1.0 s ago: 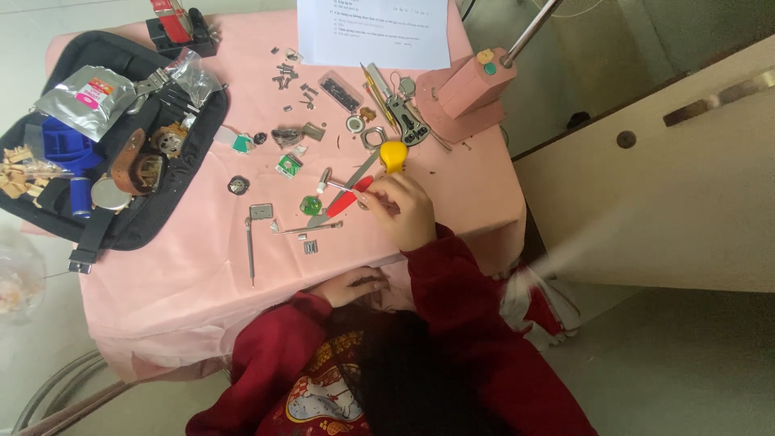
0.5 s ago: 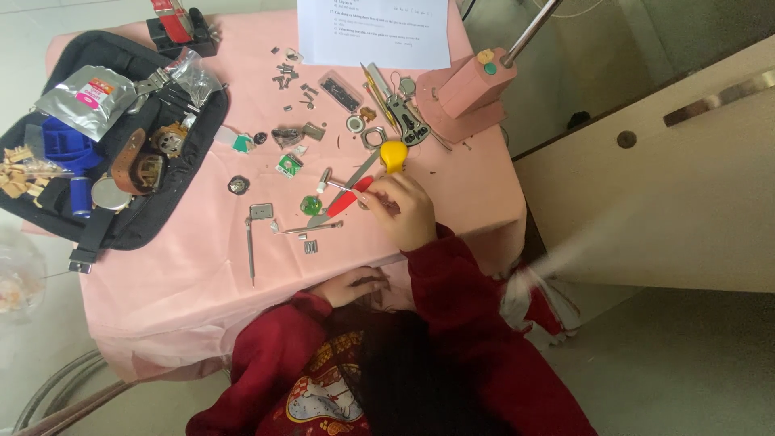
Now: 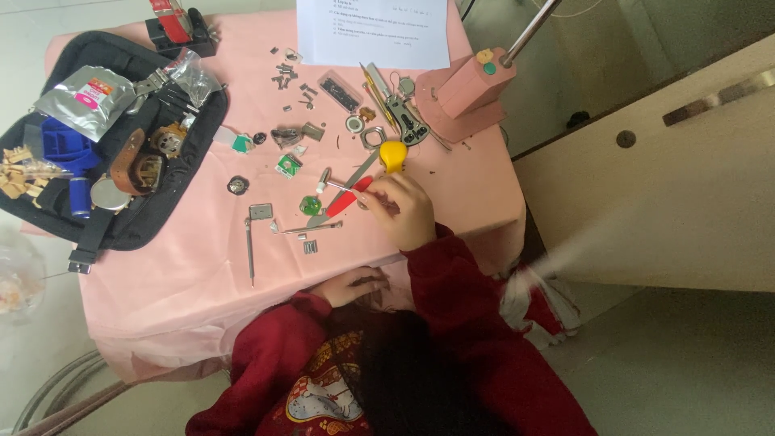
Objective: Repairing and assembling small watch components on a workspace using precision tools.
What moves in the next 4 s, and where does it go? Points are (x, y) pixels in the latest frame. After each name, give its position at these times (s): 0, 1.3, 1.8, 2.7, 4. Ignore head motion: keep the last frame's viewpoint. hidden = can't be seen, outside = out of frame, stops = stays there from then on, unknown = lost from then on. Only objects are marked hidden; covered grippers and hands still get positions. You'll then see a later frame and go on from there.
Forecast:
small metal watchmaker's hammer: (344, 188) (344, 187) (343, 187) (345, 185) (336, 204)

